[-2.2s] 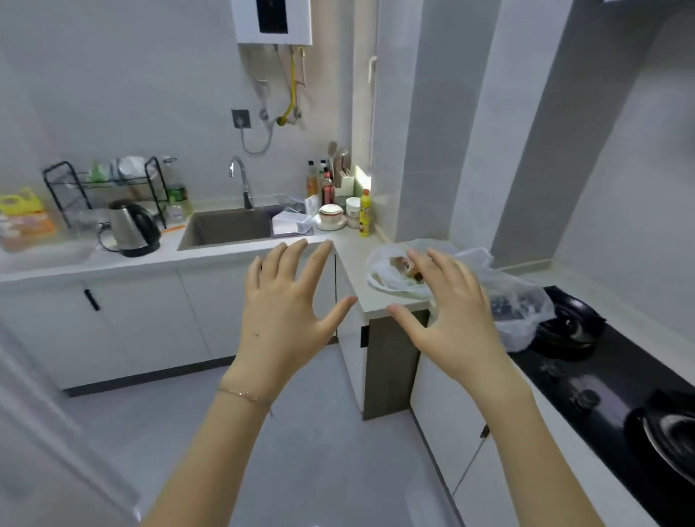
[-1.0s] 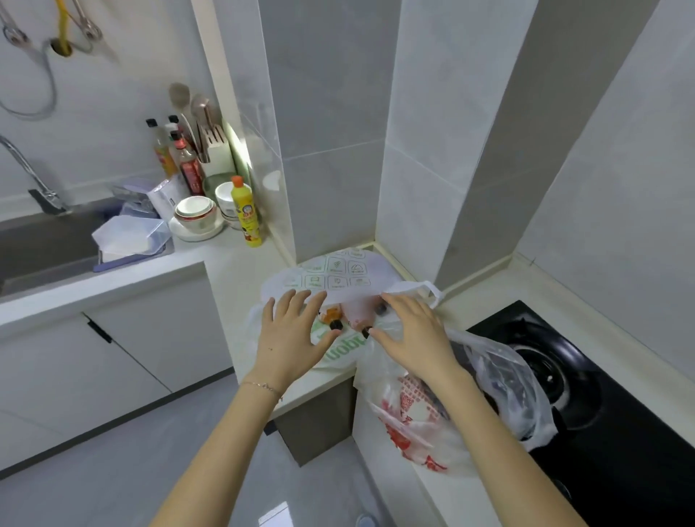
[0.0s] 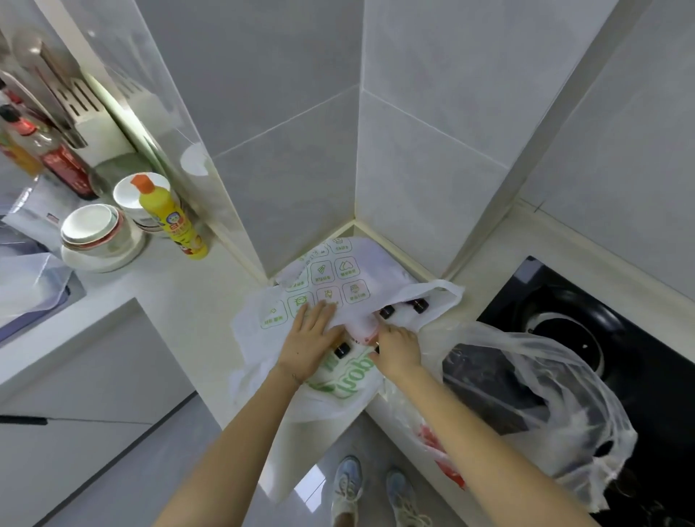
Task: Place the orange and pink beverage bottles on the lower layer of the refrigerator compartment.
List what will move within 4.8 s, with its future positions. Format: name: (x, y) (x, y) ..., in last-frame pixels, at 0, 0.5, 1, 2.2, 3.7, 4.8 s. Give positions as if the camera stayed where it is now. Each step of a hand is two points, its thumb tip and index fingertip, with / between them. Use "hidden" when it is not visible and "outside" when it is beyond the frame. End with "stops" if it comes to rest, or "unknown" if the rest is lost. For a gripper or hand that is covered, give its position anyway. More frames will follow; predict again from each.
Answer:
orange drink bottle with black cap: (340, 348) (334, 341) (318, 334) (313, 339) hidden hidden
pink drink bottle with black cap: (367, 334) (367, 326) (356, 309) (354, 328) hidden hidden
left hand: (315, 357)/(330, 335) (316, 349)/(331, 323) (331, 341)/(315, 304) (342, 344)/(312, 314) unknown
right hand: (370, 350)/(378, 312) (376, 340)/(385, 339) (350, 308)/(367, 304) (336, 354)/(352, 308) unknown

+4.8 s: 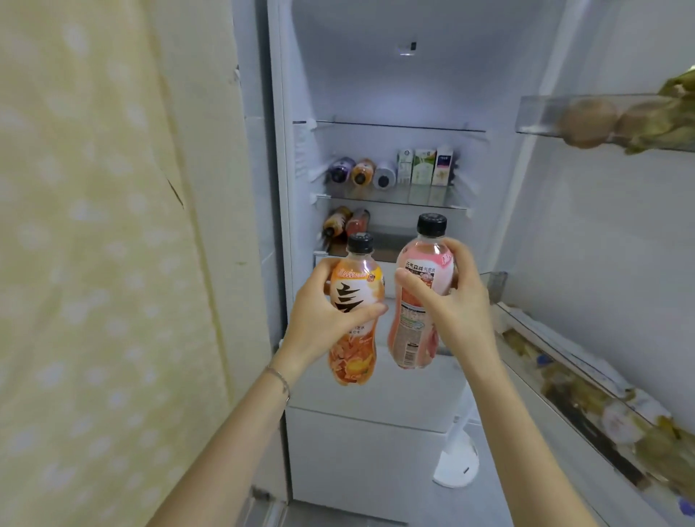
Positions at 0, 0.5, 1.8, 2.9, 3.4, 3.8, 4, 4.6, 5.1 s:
orange drink bottle with black cap: (355, 312) (352, 251) (375, 237) (375, 228) stops
pink drink bottle with black cap: (420, 296) (397, 241) (405, 226) (400, 226) (396, 225) (399, 229) (396, 234) (391, 233) (395, 226)
left hand: (383, 307)/(357, 268) (371, 244)/(351, 219) (373, 246)/(381, 223) (377, 238)/(376, 219) (378, 235)/(376, 215) (374, 238)/(369, 225) (371, 234)/(365, 218) (368, 231)/(363, 215) (372, 227)/(367, 214)
right hand: (398, 272)/(433, 244) (380, 228)/(405, 206) (391, 228)/(413, 208) (384, 230)/(406, 210) (381, 231)/(400, 208) (384, 235)/(407, 217) (381, 243)/(402, 226) (384, 248)/(395, 230) (389, 238)/(399, 221)

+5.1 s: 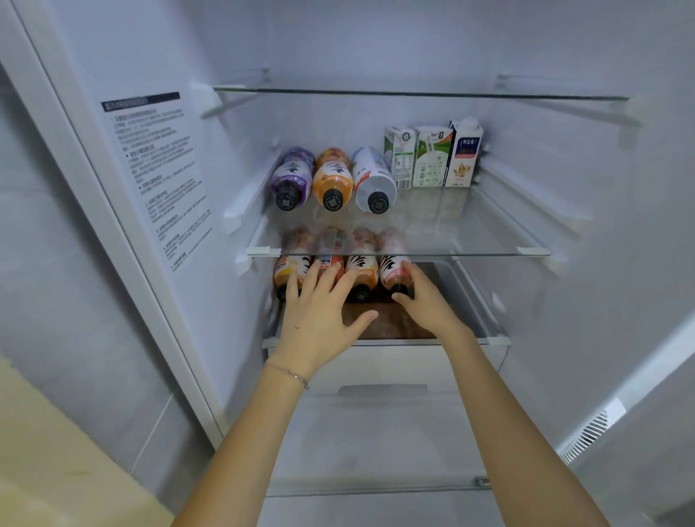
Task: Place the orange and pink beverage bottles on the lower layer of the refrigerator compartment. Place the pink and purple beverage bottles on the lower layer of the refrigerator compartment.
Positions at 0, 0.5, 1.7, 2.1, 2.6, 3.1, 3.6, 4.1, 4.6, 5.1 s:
left hand: (372, 308)/(354, 271) (374, 295)/(358, 256) unknown

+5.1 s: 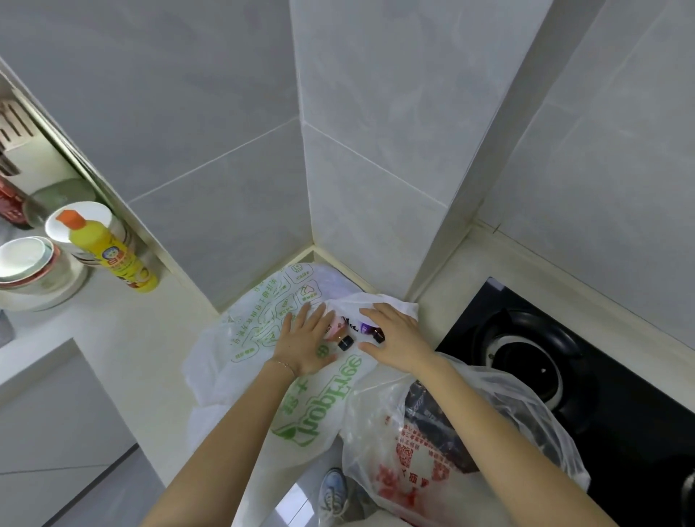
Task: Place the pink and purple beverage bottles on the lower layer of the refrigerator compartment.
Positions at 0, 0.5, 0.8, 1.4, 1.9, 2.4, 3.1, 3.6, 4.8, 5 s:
pink drink bottle with black cap: (338, 332) (339, 333) (338, 332) (308, 324) (292, 355) (305, 334) (305, 333) (306, 334) (290, 392) (284, 486)
purple drink bottle with black cap: (368, 329) (370, 329) (368, 327) (362, 325) (368, 336) (361, 331) (347, 334) (350, 334) (362, 357) (359, 408)
left hand: (338, 351)/(331, 307) (319, 334)/(342, 311) (315, 338)/(337, 305) (323, 338)/(306, 301) (310, 373)/(293, 335) (323, 348)/(305, 317) (325, 344)/(305, 315) (325, 346)/(305, 317) (320, 397)/(285, 365) (322, 477)/(264, 448)
right hand: (359, 340)/(361, 308) (363, 328)/(364, 308) (371, 324)/(371, 307) (346, 328)/(345, 303) (357, 341)/(360, 327) (365, 353)/(371, 340) (352, 353)/(360, 336) (348, 334)/(358, 326) (341, 400)/(355, 347) (348, 485)/(364, 398)

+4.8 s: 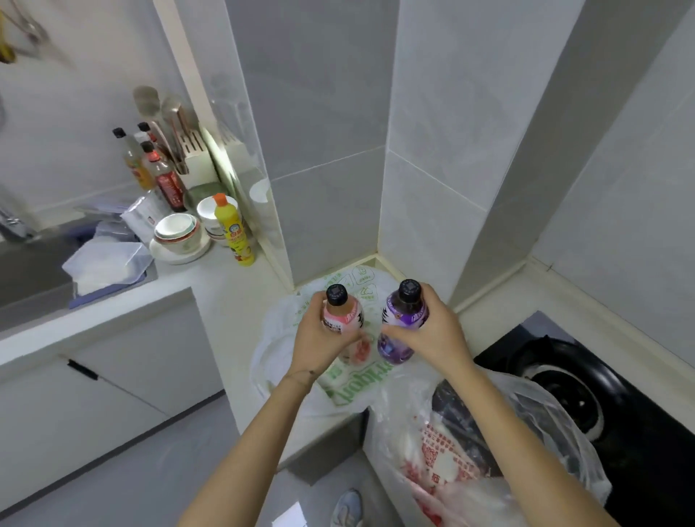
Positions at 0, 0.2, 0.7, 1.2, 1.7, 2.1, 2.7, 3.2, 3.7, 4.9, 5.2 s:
pink drink bottle with black cap: (344, 323) (334, 366) outside hidden hidden hidden hidden hidden hidden hidden hidden
purple drink bottle with black cap: (402, 322) (400, 355) outside hidden hidden hidden hidden hidden hidden hidden hidden
left hand: (365, 332)/(345, 302) (359, 364)/(325, 332) outside unknown
right hand: (381, 329)/(398, 295) (377, 363)/(399, 307) outside unknown

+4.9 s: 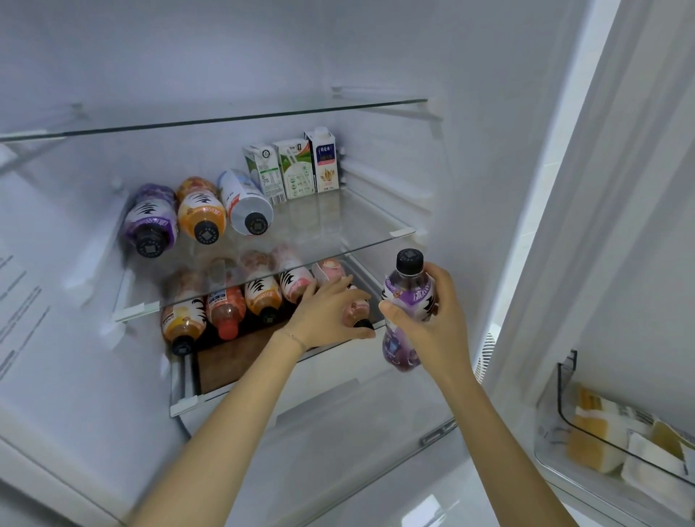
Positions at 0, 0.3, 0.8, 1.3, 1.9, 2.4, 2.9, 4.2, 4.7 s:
pink drink bottle with black cap: (344, 293) (332, 280) (326, 265) stops
purple drink bottle with black cap: (406, 311) (400, 301) (395, 289) (379, 278) (364, 275) (370, 283) (365, 281) (359, 266) (359, 266)
left hand: (372, 331)/(369, 293) (350, 305)/(342, 273) (343, 291)/(332, 262) (333, 316)/(311, 281) (333, 324)/(312, 283) (339, 326)/(319, 285) (345, 319)/(326, 279) (313, 335)/(290, 290) (350, 356)/(323, 298)
right hand: (378, 304)/(411, 264) (376, 303)/(405, 266) (371, 298)/(400, 260) (355, 296)/(383, 256) (366, 307)/(371, 269) (375, 318)/(385, 283) (369, 321)/(372, 282) (329, 316)/(346, 270) (368, 342)/(392, 284)

